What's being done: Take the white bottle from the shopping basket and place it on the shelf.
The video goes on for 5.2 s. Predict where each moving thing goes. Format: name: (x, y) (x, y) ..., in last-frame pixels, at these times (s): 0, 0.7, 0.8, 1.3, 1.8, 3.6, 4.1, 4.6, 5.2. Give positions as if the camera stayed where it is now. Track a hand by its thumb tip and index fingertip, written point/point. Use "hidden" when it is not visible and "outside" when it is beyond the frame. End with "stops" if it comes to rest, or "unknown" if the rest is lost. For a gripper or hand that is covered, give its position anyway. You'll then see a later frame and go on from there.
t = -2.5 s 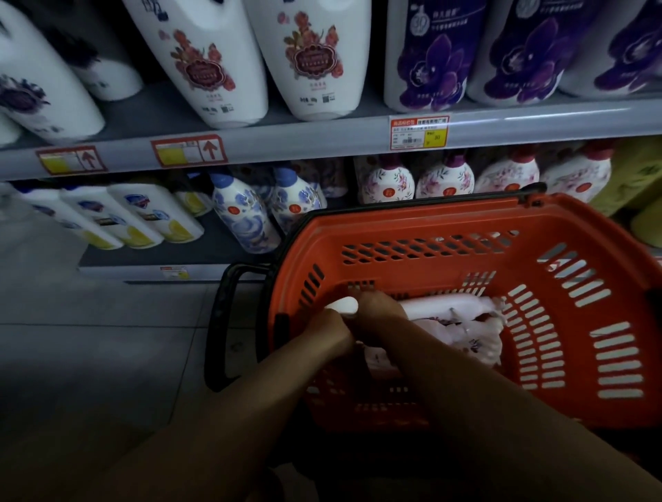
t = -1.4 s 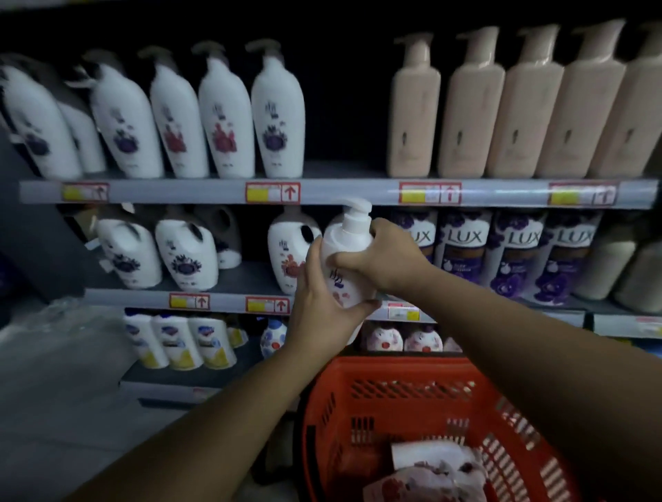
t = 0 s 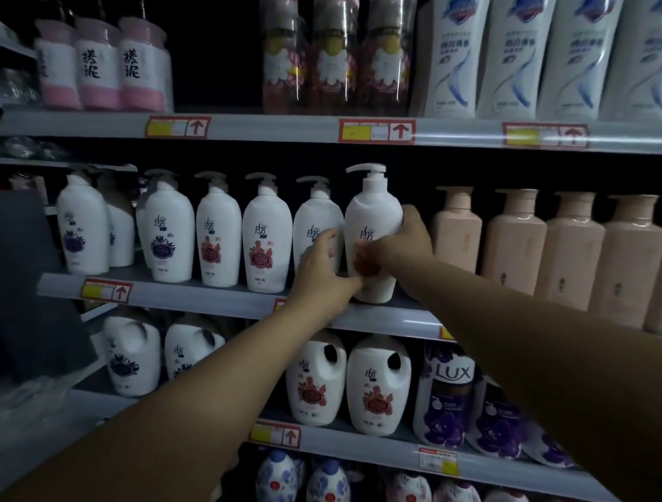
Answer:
left hand: (364, 276)/(340, 229) (324, 283)/(324, 256) (321, 285)/(323, 258) (326, 290)/(322, 265) (378, 372)/(377, 342) outside unknown
right hand: (356, 242)/(386, 219) (349, 242)/(376, 233) (352, 241)/(376, 234) (357, 247)/(385, 227) (388, 368)/(377, 346) outside outside outside outside/(489, 499)

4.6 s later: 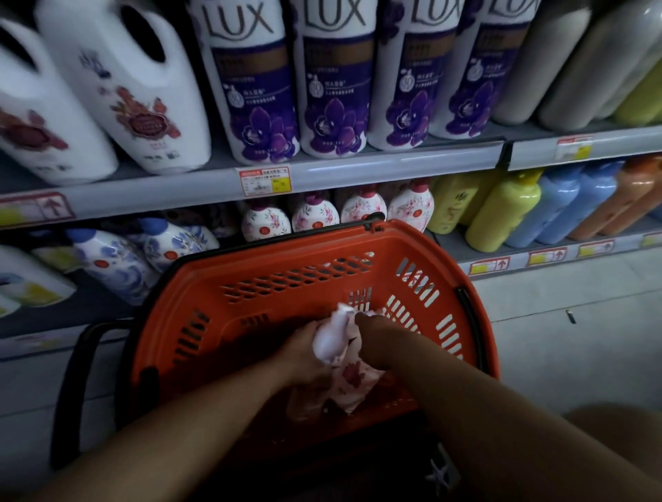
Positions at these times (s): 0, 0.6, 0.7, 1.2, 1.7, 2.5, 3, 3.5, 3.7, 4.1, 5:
white pump bottle with red flower: (324, 357) (270, 249) (251, 224) (159, 2) outside outside outside outside outside outside hidden
left hand: (340, 366)/(324, 324) (264, 254)/(253, 197) (251, 219)/(226, 159) outside (7, 33)/outside unknown
right hand: (361, 350)/(357, 313) (285, 192)/(282, 190) (235, 153)/(247, 159) outside unknown

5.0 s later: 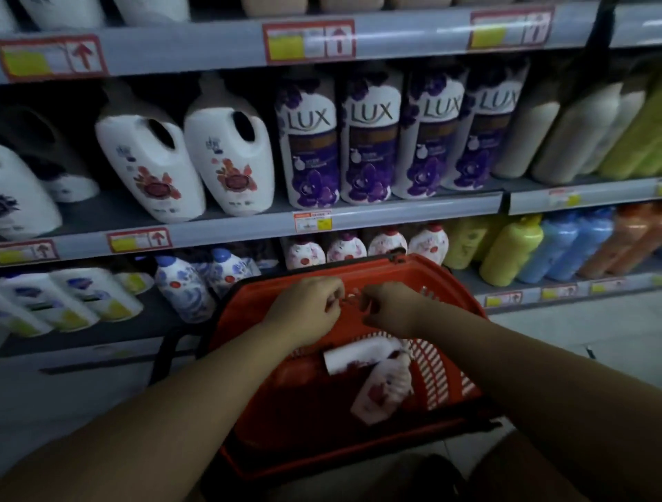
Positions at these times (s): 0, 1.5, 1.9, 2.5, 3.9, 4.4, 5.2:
white pump bottle with red flower: (362, 354) (365, 361) (355, 333) (254, 281) outside outside outside
left hand: (332, 302)/(340, 299) (362, 386)/(351, 361) (358, 358)/(364, 341) (259, 287)/(262, 267) outside outside outside
right hand: (367, 318)/(364, 308) (385, 357)/(385, 357) (346, 312)/(354, 319) (228, 262)/(249, 243) outside outside outside

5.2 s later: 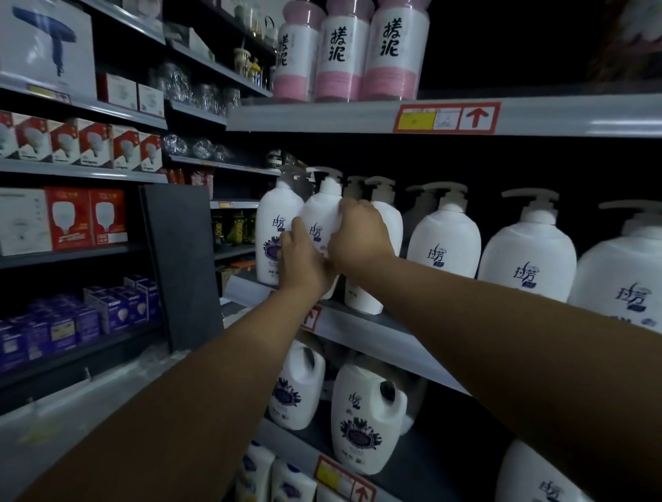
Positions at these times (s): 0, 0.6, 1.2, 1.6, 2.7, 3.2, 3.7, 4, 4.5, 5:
left hand: (334, 253)/(308, 229) (338, 263)/(305, 230) (506, 423)/(503, 382) outside outside outside unknown
right hand: (338, 235)/(341, 214) (343, 251)/(339, 227) (558, 456)/(523, 393) outside outside outside outside outside outside outside

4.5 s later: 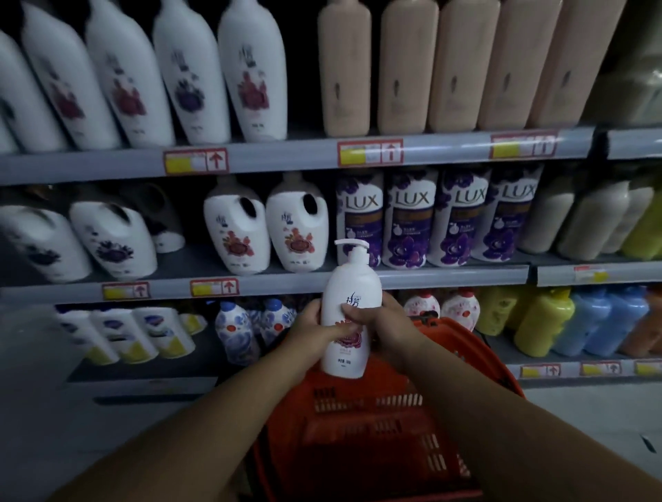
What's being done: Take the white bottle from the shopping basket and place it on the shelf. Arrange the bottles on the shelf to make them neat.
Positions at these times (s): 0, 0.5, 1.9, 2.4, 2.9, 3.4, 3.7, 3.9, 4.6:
white pump bottle with red flower: (253, 67) (253, 67) (281, 49) hidden hidden hidden hidden hidden hidden
white pump bottle with red flower: (350, 314) (296, 190) (220, 32) (239, 30) (251, 39) (244, 47) stops
left hand: (360, 328)/(345, 306) (327, 234)/(278, 197) (273, 74)/(190, 34) (276, 80)/(208, 31) (282, 84)/(217, 37) (274, 99)/(213, 47) (278, 108)/(215, 57) (275, 113)/(217, 61) (257, 87)/(238, 51)
right hand: (342, 314)/(343, 300) (286, 212)/(306, 188) (262, 79)/(258, 80) (232, 14)/(254, 0) (246, 22)/(266, 9) (234, 27)/(251, 14) (239, 29)/(263, 25) (240, 29)/(262, 23) (255, 60)/(270, 26)

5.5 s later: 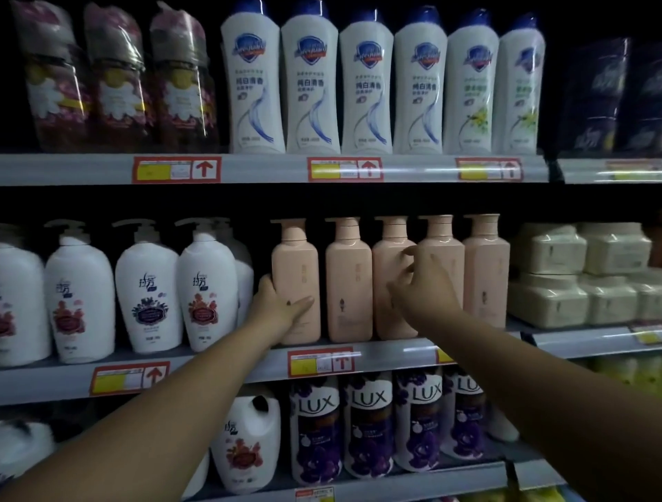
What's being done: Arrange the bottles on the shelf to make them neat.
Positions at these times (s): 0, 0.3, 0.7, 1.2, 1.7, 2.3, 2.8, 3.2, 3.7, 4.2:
peach pump bottle: (296, 285) (299, 285) (303, 286) (303, 286) (303, 286) (311, 284) stops
peach pump bottle: (349, 285) (349, 285) (350, 285) (349, 285) (350, 285) (380, 279) stops
peach pump bottle: (443, 264) (443, 264) (443, 264) (443, 264) (443, 264) (443, 264) (443, 264) (441, 281) stops
left hand: (312, 298)/(281, 279) (314, 300)/(287, 276) (318, 300)/(293, 276) (317, 298)/(294, 276) (308, 295)/(274, 267) (403, 279)/(385, 253) (366, 301)/(361, 291) (346, 295)/(337, 300) (301, 298)/(275, 283) (314, 312)/(285, 276)
right hand: (391, 283)/(399, 252) (396, 278)/(415, 245) (340, 227)/(353, 233) (341, 222)/(353, 235) (360, 235)/(363, 237) (398, 249)/(404, 238) (387, 258)/(404, 248) (426, 220)/(432, 224) (432, 232)/(446, 236) (435, 235)/(445, 243)

